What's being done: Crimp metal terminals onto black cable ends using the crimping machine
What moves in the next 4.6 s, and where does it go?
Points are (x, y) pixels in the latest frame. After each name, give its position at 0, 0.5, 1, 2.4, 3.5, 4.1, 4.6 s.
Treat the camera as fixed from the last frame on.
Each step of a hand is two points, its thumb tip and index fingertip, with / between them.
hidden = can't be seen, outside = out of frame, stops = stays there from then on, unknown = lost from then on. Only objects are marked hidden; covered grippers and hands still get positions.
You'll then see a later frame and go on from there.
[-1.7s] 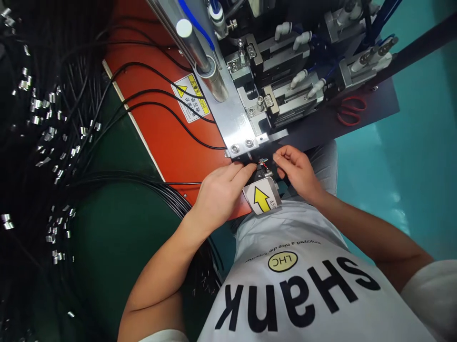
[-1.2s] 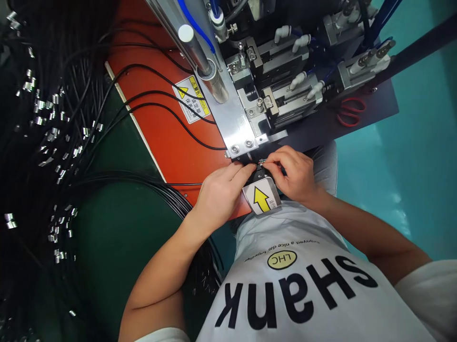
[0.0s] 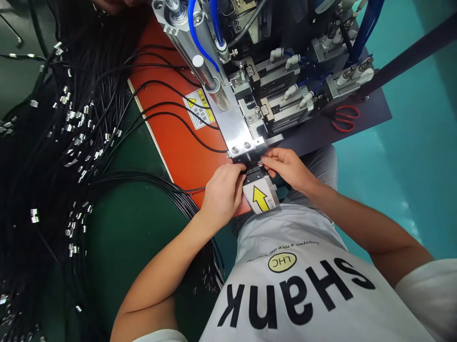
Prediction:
black cable with stripped end: (193, 190) (193, 177) (179, 152) (185, 128) stops
black cable with stripped end: hidden hidden hidden (137, 216) (181, 204) (186, 205) (187, 206)
left hand: (243, 178)/(248, 169) (227, 199)/(228, 177) (225, 186)/(223, 162) (194, 238)/(195, 242) (250, 202)/(259, 197) (249, 197)/(253, 191) (253, 196)/(255, 191)
right hand: (259, 158)/(266, 165) (259, 158)/(265, 165) (286, 160)/(280, 166) (298, 179)/(293, 184) (269, 191)/(261, 186) (264, 200)/(258, 191) (256, 197)/(261, 197)

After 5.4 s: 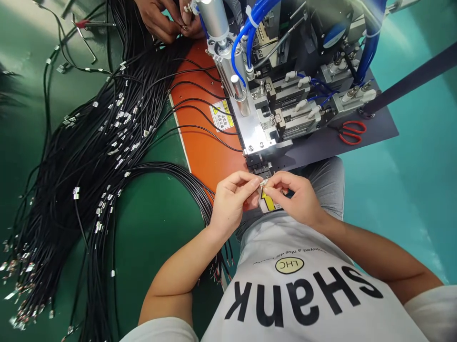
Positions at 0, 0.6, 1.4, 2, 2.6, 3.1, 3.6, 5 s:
black cable with stripped end: (208, 189) (209, 191) (209, 190) (212, 192) (214, 193) (214, 193) (214, 193) (213, 168)
left hand: (260, 181)/(260, 183) (263, 186)/(264, 186) (265, 185)/(262, 186) (266, 186)/(262, 188) (265, 185)/(262, 188) (265, 185)/(261, 188) (267, 187)/(264, 188) (253, 173)/(263, 166)
right hand: (265, 189)/(268, 194) (268, 189)/(271, 194) (268, 189)/(269, 194) (270, 187)/(269, 189) (267, 188)/(268, 188) (267, 187)/(268, 188) (270, 184)/(270, 188) (271, 160)/(275, 165)

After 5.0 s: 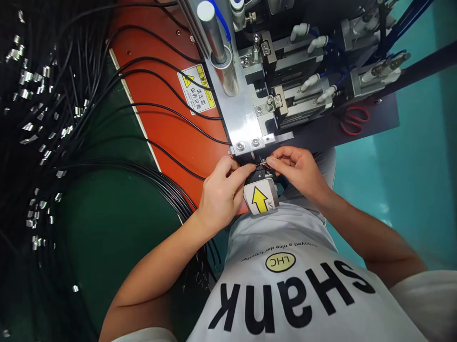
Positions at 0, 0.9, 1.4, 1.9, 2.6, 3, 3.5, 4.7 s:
black cable with stripped end: (189, 171) (191, 167) (197, 169) (189, 175) (193, 177) (189, 180) (188, 177) (206, 180)
right hand: (266, 160)/(270, 165) (267, 160)/(269, 163) (266, 159)/(270, 162) (268, 170)/(268, 172) (273, 163)/(271, 167) (269, 160)/(267, 159) stops

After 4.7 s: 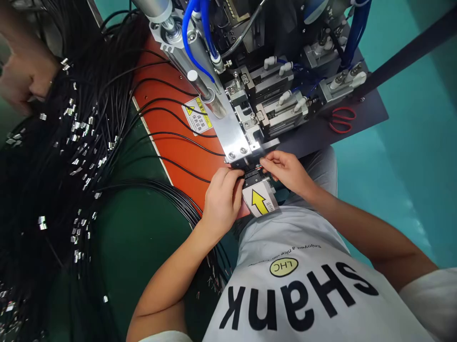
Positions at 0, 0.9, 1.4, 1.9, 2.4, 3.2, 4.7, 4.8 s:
black cable with stripped end: (196, 176) (193, 172) (189, 139) stops
black cable with stripped end: hidden hidden hidden hidden (194, 224) (175, 205) (193, 199) (194, 200)
left hand: (240, 184)/(245, 175) (230, 201)/(235, 182) (153, 162)/(150, 144) (146, 149)/(147, 140) (178, 212)/(182, 213) (227, 212)/(230, 205) (257, 196)/(257, 195) (261, 199)/(260, 193)
right hand: (262, 162)/(263, 166) (281, 164)/(279, 169) (291, 175)/(290, 178) (288, 179)/(288, 181) (289, 189)/(290, 196) (252, 210)/(250, 199) (257, 204)/(264, 203) (258, 203)/(265, 202)

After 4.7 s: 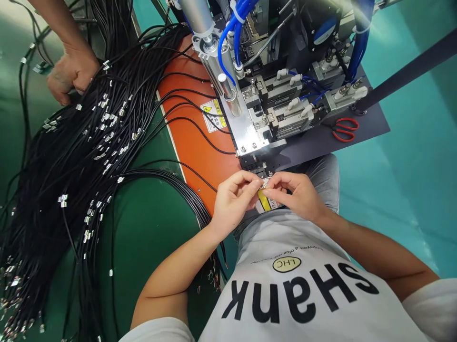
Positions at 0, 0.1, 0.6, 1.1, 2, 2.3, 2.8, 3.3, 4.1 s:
black cable with stripped end: (206, 183) (207, 184) (206, 187) (205, 190) (205, 189) (205, 189) (206, 173) stops
left hand: (263, 184)/(262, 185) (266, 188)/(266, 185) (265, 187)/(261, 186) (265, 187)/(261, 188) (267, 188)/(263, 189) (266, 189)/(263, 186) (247, 176)/(256, 170) stops
right hand: (262, 194)/(268, 195) (263, 192)/(269, 194) (263, 192)/(269, 194) (269, 188)/(266, 184) (269, 184)/(268, 187) (271, 182)/(272, 186) (266, 164)/(268, 166) stops

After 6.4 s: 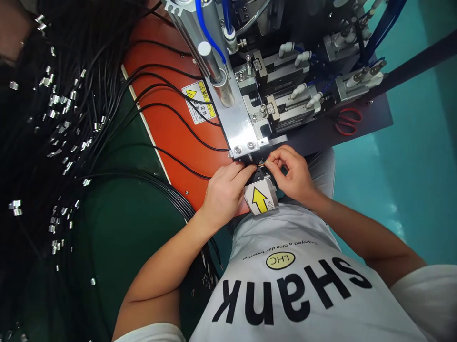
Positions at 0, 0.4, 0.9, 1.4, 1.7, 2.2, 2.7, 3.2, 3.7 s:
black cable with stripped end: (194, 173) (195, 173) (195, 173) (194, 172) (191, 170) (189, 170) (186, 182) hidden hidden
black cable with stripped end: hidden hidden hidden hidden hidden hidden (192, 238) (193, 224) (186, 203)
left hand: (245, 177)/(255, 169) (245, 177)/(256, 168) (244, 177)/(255, 169) (244, 180)/(251, 171) (231, 192)/(240, 175) (228, 192)/(232, 170) (185, 228)/(191, 234) (241, 254)/(236, 258) (246, 202)/(245, 197)
right hand: (269, 164)/(269, 166) (263, 158)/(264, 162) (264, 160)/(266, 163) (273, 164)/(267, 161) (262, 160)/(267, 166) (281, 162)/(275, 168) (293, 169)/(288, 170) (282, 197)/(278, 196) (262, 210)/(254, 207)

